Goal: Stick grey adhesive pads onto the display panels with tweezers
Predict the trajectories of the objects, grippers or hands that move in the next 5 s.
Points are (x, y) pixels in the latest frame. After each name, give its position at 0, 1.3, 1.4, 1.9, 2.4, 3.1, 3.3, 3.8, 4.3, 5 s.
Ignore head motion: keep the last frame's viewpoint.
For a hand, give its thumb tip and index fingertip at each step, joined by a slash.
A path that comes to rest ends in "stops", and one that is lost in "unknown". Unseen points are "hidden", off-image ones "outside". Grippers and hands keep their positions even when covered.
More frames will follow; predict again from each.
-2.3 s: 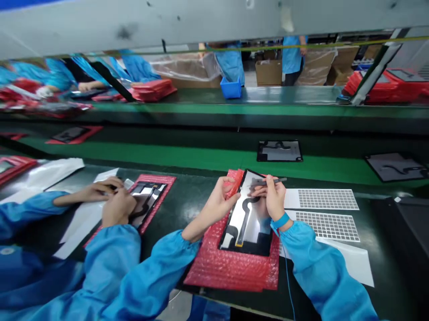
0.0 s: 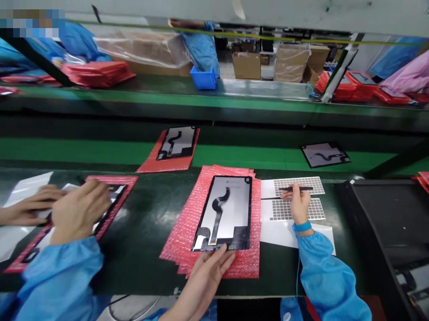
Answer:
black tweezers: (296, 189) (287, 209) (287, 208) (266, 187) (262, 189) (263, 189) (269, 185) (295, 223) (290, 226) (286, 222)
small grey adhesive pad: hidden hidden (272, 220) (250, 200) stops
left hand: (227, 246)/(222, 248) (264, 257)/(267, 224) (264, 257)/(267, 223) (250, 236)/(252, 220) (246, 231)/(250, 209) (247, 228)/(248, 205) (246, 229)/(249, 204) (249, 228)/(251, 204) (257, 273)/(264, 240) (254, 279)/(265, 244)
right hand: (294, 182)/(291, 186) (280, 206)/(281, 211) (282, 204)/(282, 210) (261, 182)/(262, 190) (256, 184)/(258, 192) (256, 184)/(258, 193) (266, 181)/(265, 188) (290, 220)/(286, 223) (283, 223)/(281, 226) (278, 220)/(278, 223)

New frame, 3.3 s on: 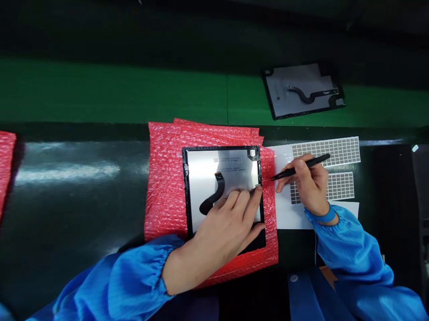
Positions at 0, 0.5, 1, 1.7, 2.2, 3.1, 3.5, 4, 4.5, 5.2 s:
black tweezers: (302, 167) (325, 209) (318, 213) (313, 208) (314, 206) (219, 173) (214, 170) (215, 170) (225, 167) (283, 191)
display panel with flex cable: (223, 195) (223, 195) (223, 195) (223, 195) (223, 195) (223, 195) (223, 195) (223, 195) (223, 195) (227, 206)
red bubble wrap bag: (228, 205) (228, 205) (228, 205) (228, 205) (228, 205) (228, 205) (228, 205) (228, 205) (228, 205) (229, 222)
small grey adhesive pad: hidden hidden hidden hidden (286, 210) (180, 190) (184, 185) (186, 186) hidden hidden
left hand: (260, 219)/(260, 187) (267, 225)/(266, 191) (276, 260)/(281, 224) (272, 262)/(282, 227) (272, 263)/(283, 226) (241, 249)/(242, 199) (240, 243)/(246, 209) (237, 241)/(243, 209) (230, 241)/(236, 206) (198, 208)/(190, 213)
right hand: (298, 160)/(289, 168) (319, 206)/(310, 206) (309, 210)/(303, 209) (303, 206)/(300, 205) (308, 201)/(303, 204) (195, 166)/(211, 175) (196, 163)/(207, 172) (197, 164)/(206, 172) (208, 158)/(216, 167) (279, 187)/(274, 188)

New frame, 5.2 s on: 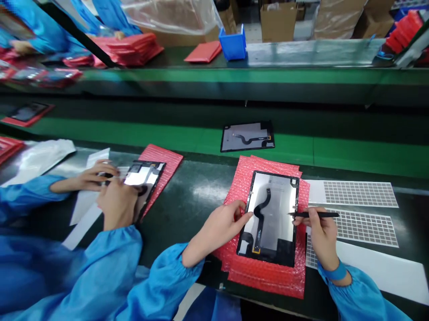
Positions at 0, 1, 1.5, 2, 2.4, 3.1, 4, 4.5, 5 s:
black tweezers: (314, 214) (335, 209) (328, 208) (354, 212) (359, 209) (342, 206) (336, 196) (325, 196) (325, 196)
display panel with flex cable: (269, 217) (192, 122) stops
display panel with flex cable: (247, 136) (235, 136) (241, 156) (249, 185) (257, 212) (286, 204) stops
red bubble wrap bag: (269, 230) (191, 129) stops
small grey adhesive pad: hidden hidden hidden hidden hidden hidden (310, 206) (299, 208) (299, 208)
left hand: (251, 213)/(244, 217) (259, 117)/(254, 116) unknown
right hand: (310, 209)/(306, 212) (344, 205)/(328, 204) (340, 203)/(327, 203) (361, 206)/(341, 203) (363, 202)/(347, 202) (334, 201)/(331, 205) (335, 188)/(328, 195) (322, 190)/(316, 198) (320, 190)/(316, 198)

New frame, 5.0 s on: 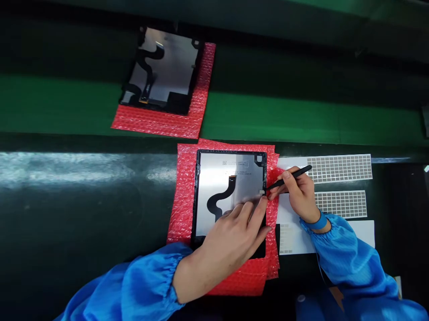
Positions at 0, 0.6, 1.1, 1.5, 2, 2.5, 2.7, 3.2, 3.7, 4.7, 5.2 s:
black tweezers: (290, 177) (307, 177) (318, 222) (314, 220) (306, 220) (303, 217) (301, 217) (232, 176) (209, 157) (213, 157) (255, 172)
small grey adhesive pad: (263, 192) (262, 186) (261, 181) (261, 181) hidden hidden hidden hidden hidden hidden hidden
small grey adhesive pad: hidden hidden hidden hidden hidden (277, 224) (274, 224) (201, 188) (186, 171) (189, 170) hidden
left hand: (266, 224)/(267, 198) (267, 220)/(266, 189) (287, 277)/(289, 232) (282, 279)/(285, 231) (271, 273)/(279, 231) (267, 270)/(275, 230) (266, 270)/(273, 231) (231, 232)/(229, 195) (227, 228)/(225, 197) (223, 225)/(221, 201) (172, 174)/(171, 184)
right hand: (283, 172)/(281, 179) (305, 170)/(297, 177) (309, 220)/(305, 221) (303, 218)/(300, 219) (296, 217)/(295, 220) (295, 213)/(294, 216) (294, 212)/(294, 216) (224, 169)/(230, 178) (195, 152)/(205, 160) (198, 151)/(209, 159) (245, 162)/(251, 169)

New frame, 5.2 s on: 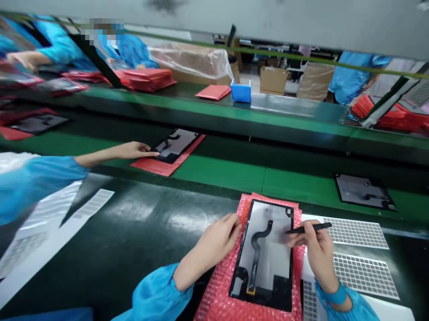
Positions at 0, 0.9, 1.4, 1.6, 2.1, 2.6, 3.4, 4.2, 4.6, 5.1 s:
black tweezers: (308, 228) (317, 244) (337, 243) (337, 242) (329, 242) (338, 244) (366, 244) (349, 250) (348, 249) (347, 247)
display panel with flex cable: (265, 254) (272, 252) (283, 200) (279, 169) (268, 162) stops
display panel with flex cable: (364, 192) (364, 192) (364, 192) (364, 192) (364, 192) (347, 189) hidden (259, 244) stops
red bubble wrap bag: (263, 266) (270, 279) (285, 220) (284, 183) (279, 175) stops
left hand: (240, 223)/(235, 232) (258, 236)/(251, 241) (280, 180)/(270, 170) (272, 156)/(268, 155) (288, 172)/(283, 170) (311, 177)/(305, 175) unknown
right hand: (305, 220)/(300, 225) (318, 239)/(308, 240) (342, 238)/(326, 234) (344, 237)/(327, 234) (335, 238)/(319, 236) (345, 240)/(326, 236) (370, 235)/(354, 238) (343, 244)/(339, 249) stops

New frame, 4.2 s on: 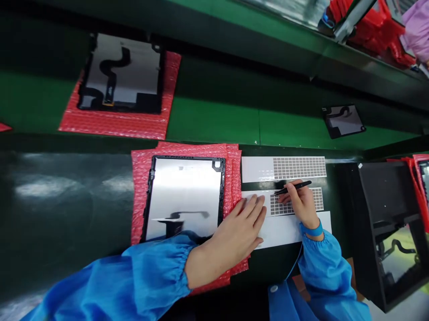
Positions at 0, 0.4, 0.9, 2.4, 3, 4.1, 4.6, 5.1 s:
black tweezers: (294, 187) (292, 187) (292, 185) (244, 179) (244, 180) (287, 204) (278, 223) (277, 221)
small grey adhesive pad: hidden hidden (272, 195) (220, 194) (220, 197) hidden (222, 197) (222, 197)
left hand: (262, 237)/(266, 209) (262, 235)/(266, 209) (263, 238)/(266, 211) (217, 242)/(226, 202) (214, 242)/(224, 204) (217, 235)/(223, 196) (243, 270)/(251, 238) (244, 269)/(251, 238)
right hand: (288, 184)/(285, 187) (287, 183)/(285, 187) (287, 181)/(286, 186) (240, 172)/(241, 181) (237, 174)/(237, 183) (283, 198)/(278, 204) (269, 222)/(267, 223) (270, 218)/(269, 222)

